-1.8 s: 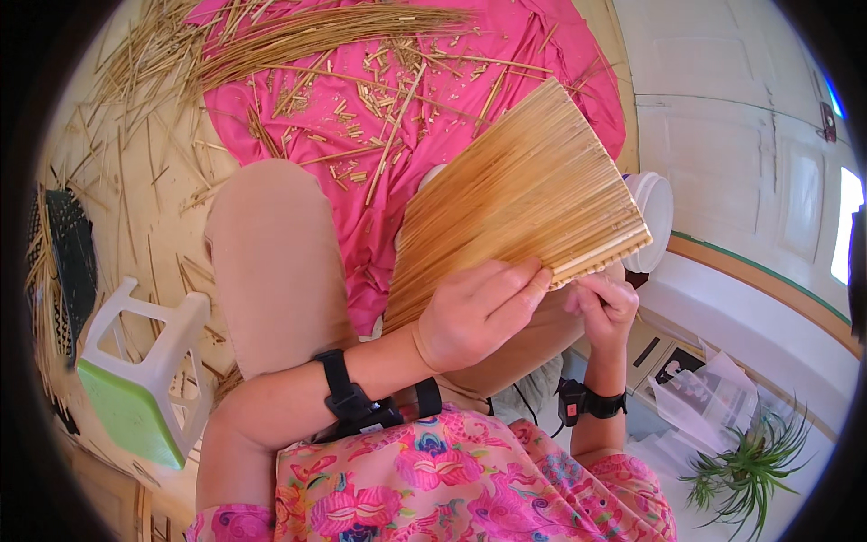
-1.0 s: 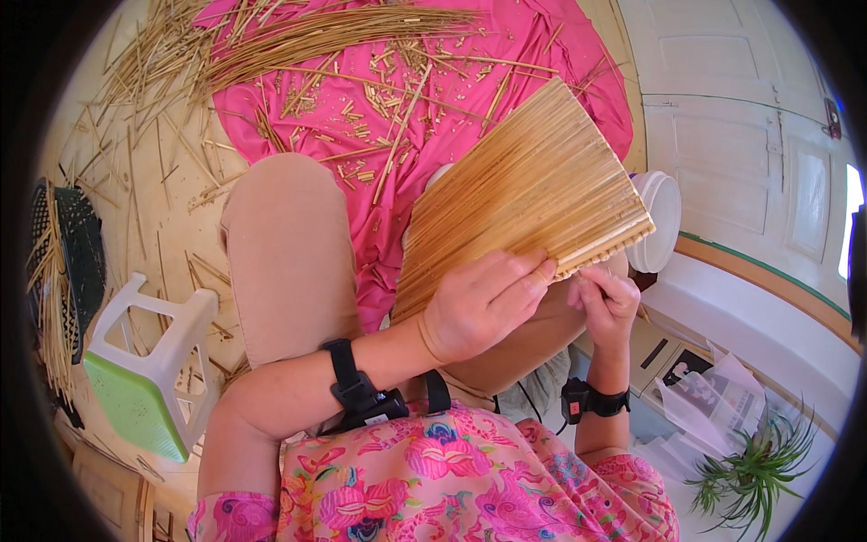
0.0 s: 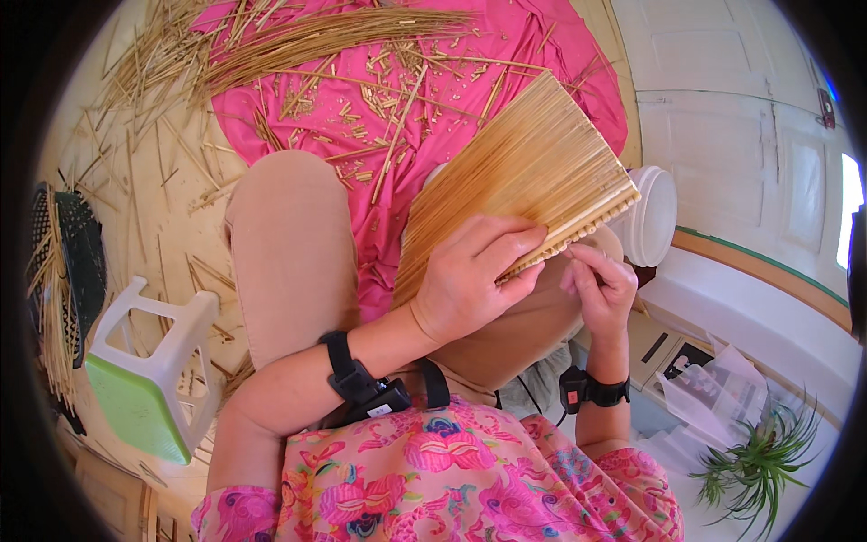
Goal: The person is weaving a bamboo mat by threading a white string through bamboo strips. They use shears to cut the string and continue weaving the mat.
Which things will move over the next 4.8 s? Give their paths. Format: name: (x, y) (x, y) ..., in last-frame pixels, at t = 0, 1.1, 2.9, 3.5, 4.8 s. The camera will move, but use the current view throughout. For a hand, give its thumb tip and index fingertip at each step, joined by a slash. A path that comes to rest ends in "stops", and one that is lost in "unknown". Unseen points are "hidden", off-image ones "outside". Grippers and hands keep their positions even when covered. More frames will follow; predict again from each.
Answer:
bamboo strip mat: (518, 183) (506, 146) (465, 148) (488, 125) (493, 128)
metal sewing needle: (564, 252) (498, 205) (470, 179) (483, 166) (502, 168)
left hand: (531, 264)/(537, 232) (471, 205)/(456, 192) (428, 171)/(414, 162) (470, 183)/(449, 169) (481, 190)/(470, 181)
right hand: (574, 260)/(563, 248) (521, 229)/(514, 213) (498, 206)/(488, 186) (515, 188)/(500, 173) (518, 183)/(506, 169)

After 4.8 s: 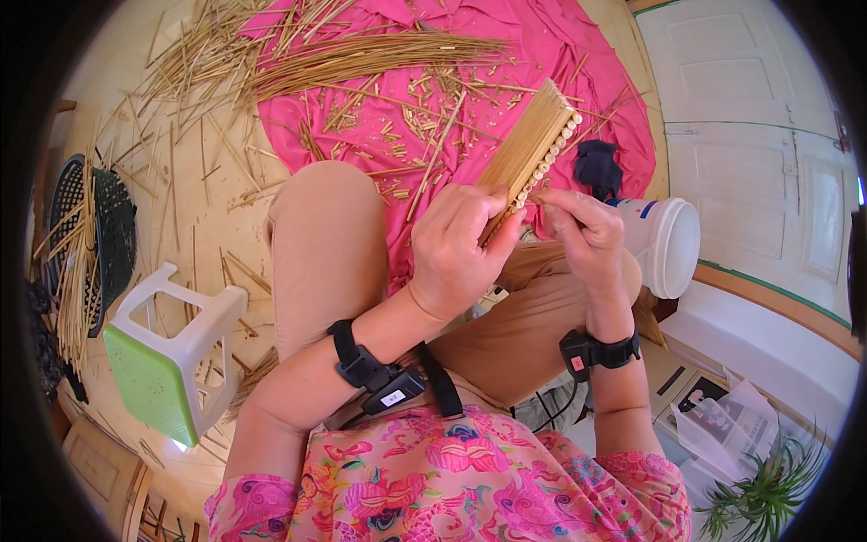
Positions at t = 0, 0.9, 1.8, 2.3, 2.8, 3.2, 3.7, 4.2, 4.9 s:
bamboo strip mat: (526, 156) (534, 197) (527, 191) (527, 190) (547, 179) (552, 167) (556, 166) (550, 169) (494, 206)
left hand: (513, 212)/(503, 202) (556, 285)/(574, 246) (549, 269)/(564, 237) (545, 262)/(558, 234) (532, 238)/(545, 213) (521, 230)/(531, 207) (525, 235)/(536, 215) (528, 227)/(532, 205) (502, 207)/(501, 186)
right hand: (546, 208)/(536, 194) (604, 249)/(596, 250) (593, 243)/(585, 248) (589, 239)/(581, 241) (577, 224)/(572, 220) (566, 216)/(563, 210) (560, 216)/(560, 210) (598, 199)/(618, 184) (487, 160)/(483, 140)

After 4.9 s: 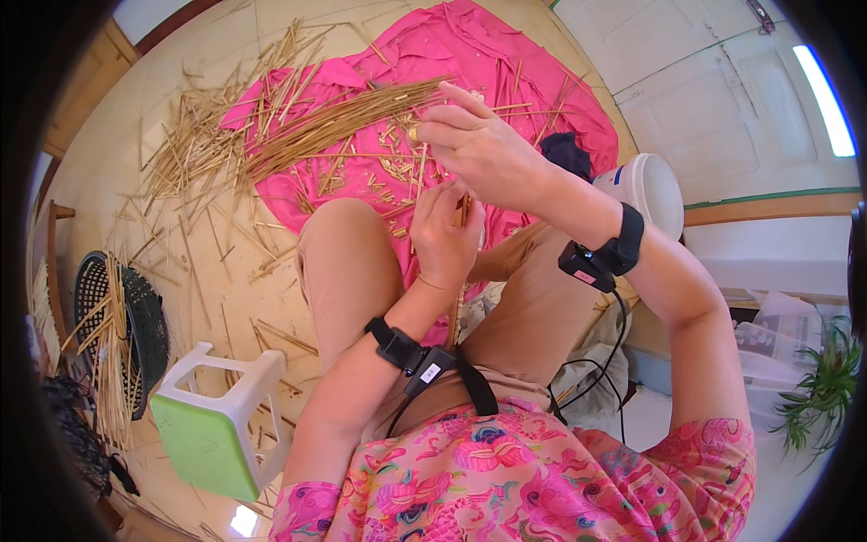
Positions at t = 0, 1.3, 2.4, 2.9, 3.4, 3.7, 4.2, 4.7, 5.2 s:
bamboo strip mat: (466, 203) (451, 180) (459, 192) (443, 272) (434, 195) (428, 199) (393, 206) (366, 215) (384, 210)
white string: hidden hidden hidden hidden (606, 103) (594, 252) (371, 223) (344, 226) (378, 220)
left hand: (472, 202)/(465, 185) (451, 193)/(440, 173) (455, 200)/(445, 197) (459, 196)/(450, 185) (405, 173)/(399, 180) (394, 188)/(390, 185) (359, 235)/(346, 224) (347, 242)/(333, 234) (367, 230)/(354, 204)
right hand: (444, 166)/(436, 153) (435, 145)/(430, 136) (437, 172)/(435, 162) (255, 94)/(263, 103) (711, 4)/(692, 26) (680, 222)/(669, 240) (406, 224)/(412, 218) (385, 226)/(387, 222) (401, 233)/(411, 220)

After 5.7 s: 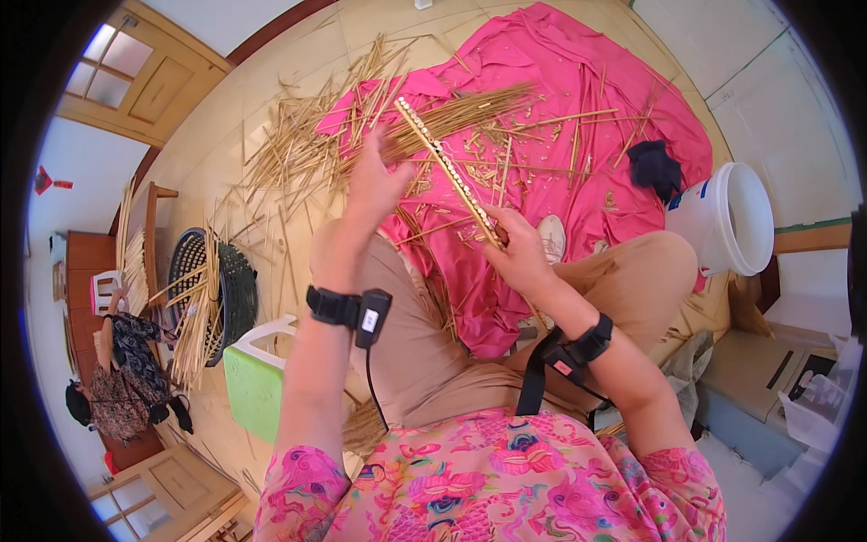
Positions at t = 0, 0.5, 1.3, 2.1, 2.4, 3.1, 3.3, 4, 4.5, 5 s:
bamboo strip mat: (461, 190) (441, 209) (445, 212) (532, 284) (537, 288) (528, 273) (531, 270) (544, 253) (509, 238) (509, 237)
white string: hidden hidden (584, 232) (654, 343) (649, 373) (641, 379) (636, 378) (591, 288) (606, 280) (618, 280)
metal sewing needle: hidden hidden (732, 305) (772, 365) (765, 392) hidden hidden hidden hidden (518, 237)
left hand: (413, 165)/(391, 124) (393, 184)/(396, 164) (405, 186)/(410, 160) (502, 340)/(525, 293) (507, 346)/(530, 311) (509, 348)/(539, 299) (505, 344)/(537, 294) (492, 289)/(491, 252) (459, 239)/(452, 201) (462, 244)/(456, 207)
right hand: (487, 245)/(485, 208) (527, 192)/(518, 161) (804, 281)/(800, 224) (818, 362)/(821, 349) (804, 379)/(808, 365) (764, 375)/(765, 365) (766, 378)/(765, 371) (686, 287)/(682, 268) (523, 263)/(525, 260) (534, 265)/(531, 250)

